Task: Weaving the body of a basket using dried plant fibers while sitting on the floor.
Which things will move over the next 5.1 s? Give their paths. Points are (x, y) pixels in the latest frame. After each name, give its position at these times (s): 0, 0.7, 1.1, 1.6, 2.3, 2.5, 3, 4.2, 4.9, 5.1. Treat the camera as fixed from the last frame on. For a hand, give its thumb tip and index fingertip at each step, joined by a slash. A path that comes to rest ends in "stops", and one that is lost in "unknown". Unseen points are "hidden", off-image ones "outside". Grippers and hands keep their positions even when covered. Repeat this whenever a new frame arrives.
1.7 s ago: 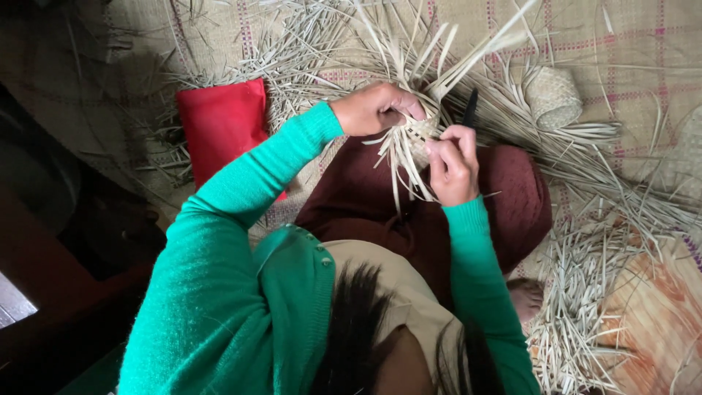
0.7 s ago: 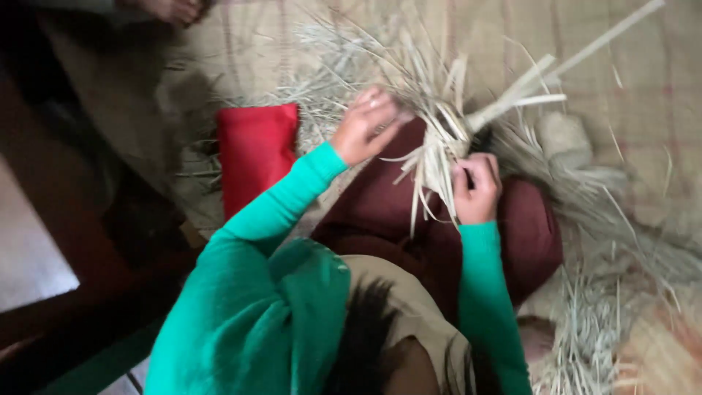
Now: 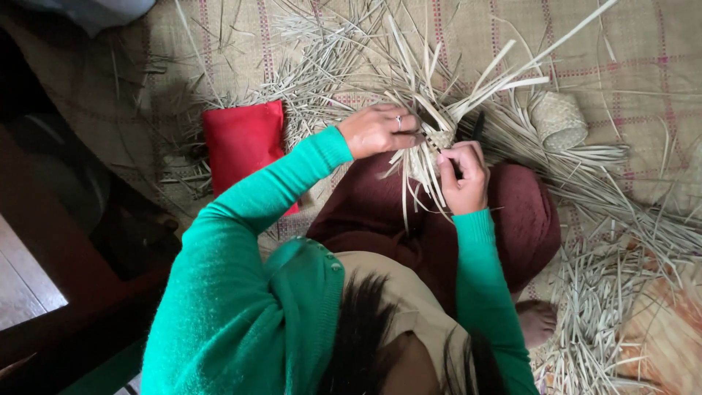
partly woven straw basket: (431, 140) (427, 135) (430, 135) (429, 134) (430, 130) (432, 129) (430, 132) (422, 154) (443, 135) (430, 137)
left hand: (417, 139)/(416, 137) (403, 136)/(406, 134) (416, 141)/(419, 139) (406, 119)/(415, 115) (418, 127)/(412, 115) (415, 127)/(409, 117) (430, 148)/(418, 136) (452, 139)/(451, 144) (428, 129)/(433, 128) (415, 135)/(420, 131)

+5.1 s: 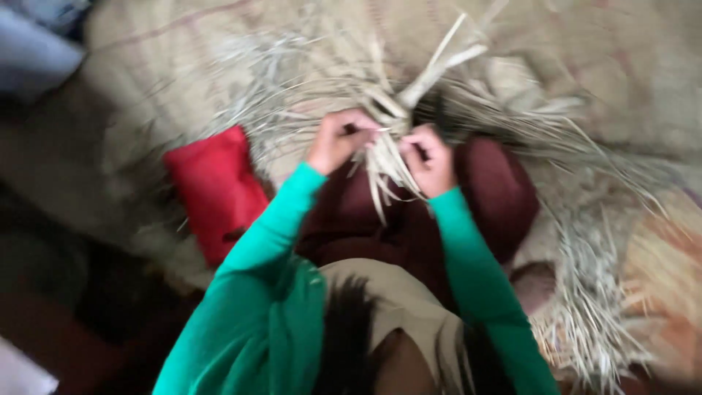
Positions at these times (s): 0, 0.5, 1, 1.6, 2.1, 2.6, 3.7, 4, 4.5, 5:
small dark-handled awl: (420, 151) (415, 152) (416, 152) (415, 153) (414, 155) (408, 158) (414, 165) (419, 161) (429, 154) (415, 149)
left hand: (374, 133)/(377, 129) (375, 136)/(372, 131) (374, 134)/(370, 132) (375, 130)/(370, 128) (375, 135)/(369, 128) (381, 113)/(365, 118) (371, 144)/(369, 135) (369, 139)/(367, 131) (365, 136)/(366, 130) (356, 151)/(369, 133)
right hand: (404, 143)/(404, 140) (399, 146)/(400, 142) (400, 143)/(401, 141) (397, 143)/(398, 142) (397, 146)/(394, 144) (390, 147)/(388, 148) (397, 153)/(385, 148) (405, 155)/(385, 146) (407, 144)/(409, 141) (392, 150)/(396, 144)

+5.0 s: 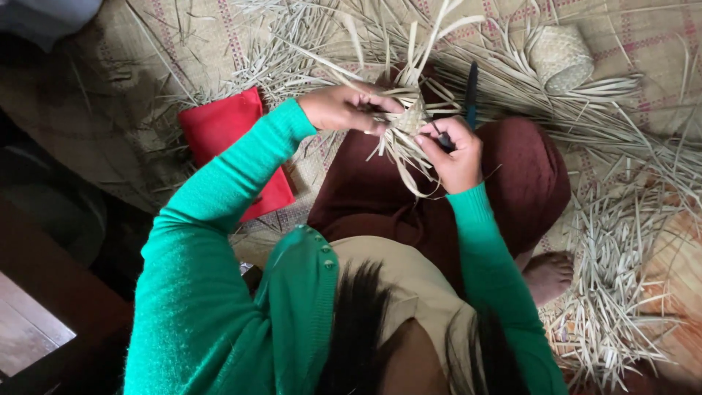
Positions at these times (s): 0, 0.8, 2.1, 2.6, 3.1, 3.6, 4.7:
left hand: (380, 136)/(395, 118) (398, 131)/(401, 118) (402, 132)/(404, 126) (399, 142)/(403, 116) (384, 139)/(391, 122) (390, 144)/(391, 130) (391, 135)/(392, 128)
right hand: (418, 138)/(424, 132) (414, 137)/(424, 132) (414, 138)/(420, 135) (416, 138)/(429, 128) (411, 143)/(429, 126) (413, 143)/(432, 124) (406, 149)/(429, 128)

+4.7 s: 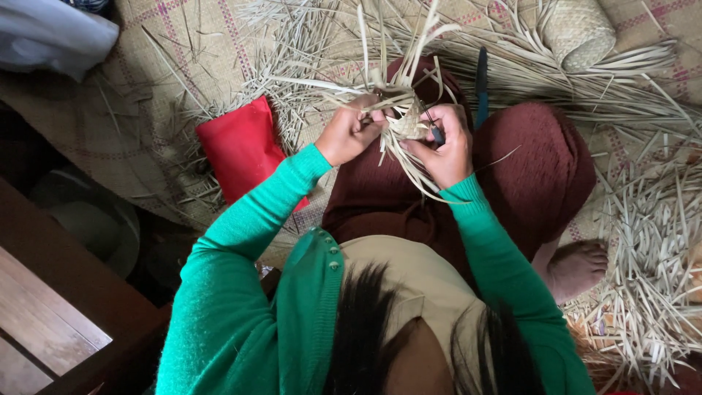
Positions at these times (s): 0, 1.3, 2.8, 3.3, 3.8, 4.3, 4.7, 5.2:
partly woven straw basket: (406, 117) (411, 120) (420, 118) (416, 115) stops
small dark-handled awl: (435, 133) hidden hidden hidden hidden (500, 160) (510, 145) (514, 145)
left hand: (382, 128)/(381, 121) (394, 140)/(390, 109) (412, 142)/(405, 128) (394, 127)/(390, 108) (399, 127)/(387, 104) (398, 126)/(386, 109) (401, 129)/(391, 114) (405, 137)/(395, 127)
right hand: (400, 140)/(421, 116) (437, 139)/(430, 129) (428, 152)/(417, 139) (496, 138)/(495, 138) (439, 137)/(424, 132) (437, 137)/(418, 128) (434, 134)/(434, 144) (421, 140)/(437, 140)

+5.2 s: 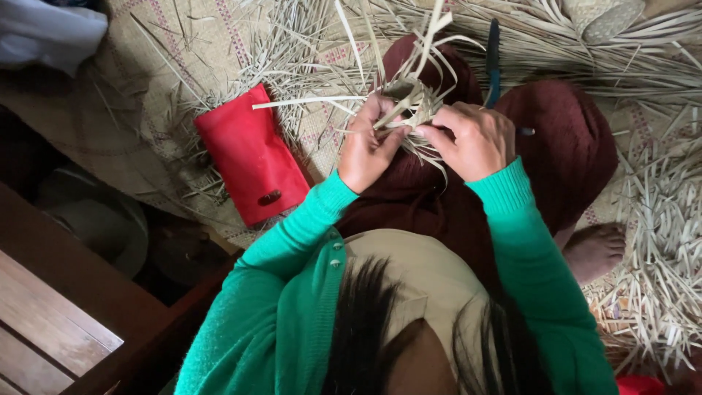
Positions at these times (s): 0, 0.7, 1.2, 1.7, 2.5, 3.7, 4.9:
small dark-handled awl: (522, 131) (513, 163) (517, 162) (450, 132) hidden (431, 141) (460, 134)
left hand: (406, 127)/(394, 117) (416, 133)/(404, 125) (414, 145)/(410, 118) (402, 132)/(402, 108) (398, 125)/(401, 106) (398, 123)/(400, 111) (393, 133)/(391, 110)
right hand: (423, 129)/(440, 129) (426, 131)/(434, 135) (439, 124)/(441, 129) (429, 124)/(433, 119) (421, 128)/(413, 123) (405, 138)/(416, 133) (432, 115)/(442, 95)

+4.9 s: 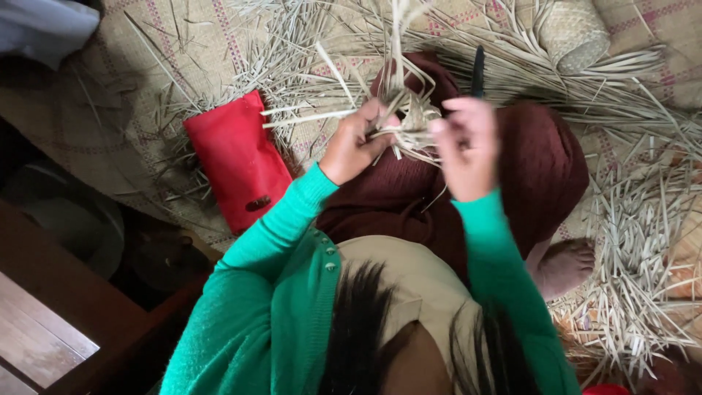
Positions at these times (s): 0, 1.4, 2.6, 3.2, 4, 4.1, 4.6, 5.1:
partly woven straw basket: (415, 117) (462, 87) (489, 84) (496, 84) (460, 88) (452, 89) (414, 101) (410, 111)
small dark-handled awl: (463, 143) (430, 191) (434, 182) (436, 185) (430, 207) (430, 209) (427, 220) hidden
left hand: (397, 137)/(397, 115) (424, 126)/(432, 136) (446, 129)/(450, 141) (453, 134)/(457, 142) (432, 129)/(424, 118) (425, 127)/(418, 116) (388, 106)/(396, 102) (394, 110)/(401, 109)
right hand: (438, 122)/(448, 105) (434, 139)/(434, 138) (442, 146)/(442, 144) (441, 152)/(440, 150) (446, 122)/(447, 121) (437, 121)/(438, 122) (425, 194)/(421, 197) (455, 137)/(430, 121)

